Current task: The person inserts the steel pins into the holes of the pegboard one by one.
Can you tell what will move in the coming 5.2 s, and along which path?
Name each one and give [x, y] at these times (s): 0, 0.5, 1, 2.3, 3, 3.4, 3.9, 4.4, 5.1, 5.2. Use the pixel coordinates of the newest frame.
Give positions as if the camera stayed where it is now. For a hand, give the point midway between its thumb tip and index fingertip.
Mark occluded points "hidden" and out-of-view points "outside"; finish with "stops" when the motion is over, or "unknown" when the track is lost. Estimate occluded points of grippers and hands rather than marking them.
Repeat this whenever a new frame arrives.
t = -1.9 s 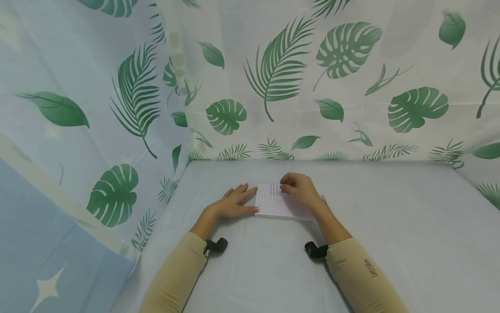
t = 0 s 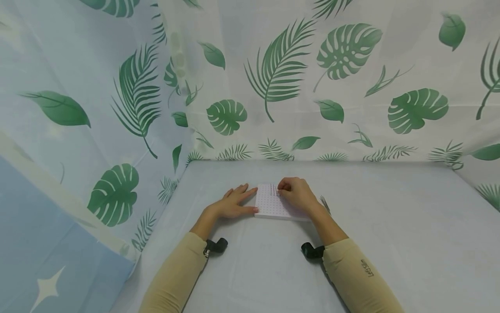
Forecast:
right hand: [286, 191] [292, 189] [307, 181] [329, 183] [334, 193] [335, 200] stops

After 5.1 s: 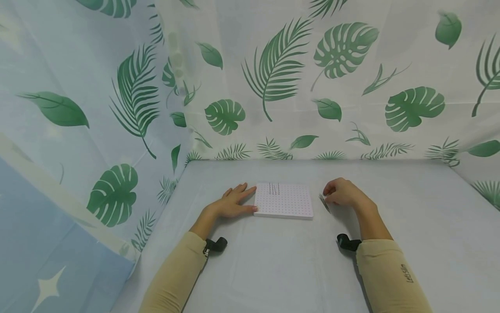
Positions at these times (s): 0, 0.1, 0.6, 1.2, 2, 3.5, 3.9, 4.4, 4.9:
thin steel pin: hidden hidden [326, 200] [329, 200] [328, 194] [316, 184] [308, 181] [296, 182] [291, 184]
right hand: [333, 198] [333, 198] [333, 198] [337, 199] [337, 194] [318, 177] [314, 175] [303, 176] [299, 180]

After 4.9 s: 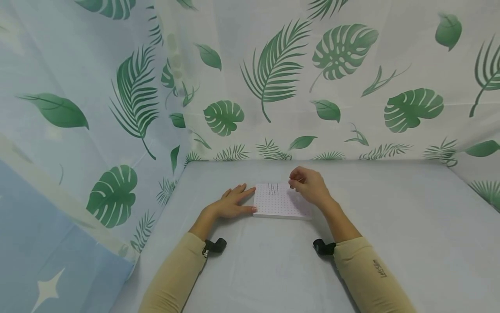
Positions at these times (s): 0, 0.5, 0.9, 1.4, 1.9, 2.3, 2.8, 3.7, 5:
thin steel pin: [290, 184] [283, 188] stops
right hand: [298, 181] [291, 186] [289, 188] [289, 188] [289, 188] [289, 188] [289, 190] [302, 181] [324, 183]

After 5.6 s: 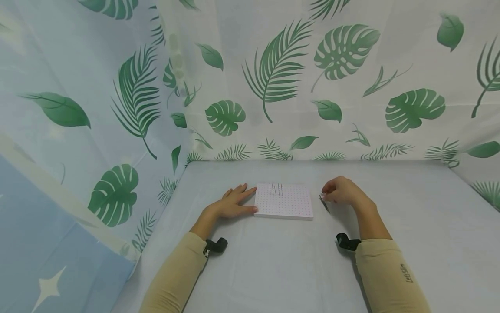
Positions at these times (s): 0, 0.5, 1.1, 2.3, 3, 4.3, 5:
thin steel pin: hidden [325, 201] [328, 202] [327, 196] [318, 186] [299, 184] [287, 189]
right hand: [331, 196] [334, 202] [336, 203] [336, 197] [324, 184] [308, 178] [296, 186]

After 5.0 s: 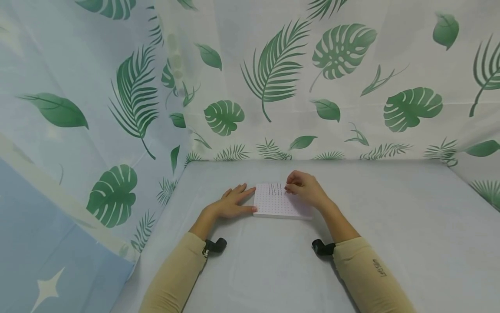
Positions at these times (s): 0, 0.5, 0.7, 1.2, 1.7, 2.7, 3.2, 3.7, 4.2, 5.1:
right hand: [295, 186] [293, 188] [292, 188] [292, 189] [292, 189] [297, 186] [310, 180] [320, 178] [326, 182] [330, 195]

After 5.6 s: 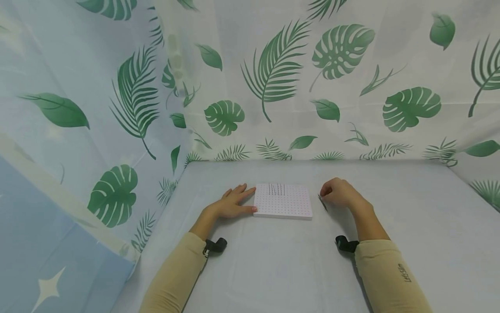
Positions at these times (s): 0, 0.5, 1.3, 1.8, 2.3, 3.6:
thin steel pin: hidden hidden [322, 200] [323, 198] [324, 191] [311, 182]
right hand: [330, 198] [330, 198] [332, 198] [332, 196] [333, 189] [318, 175]

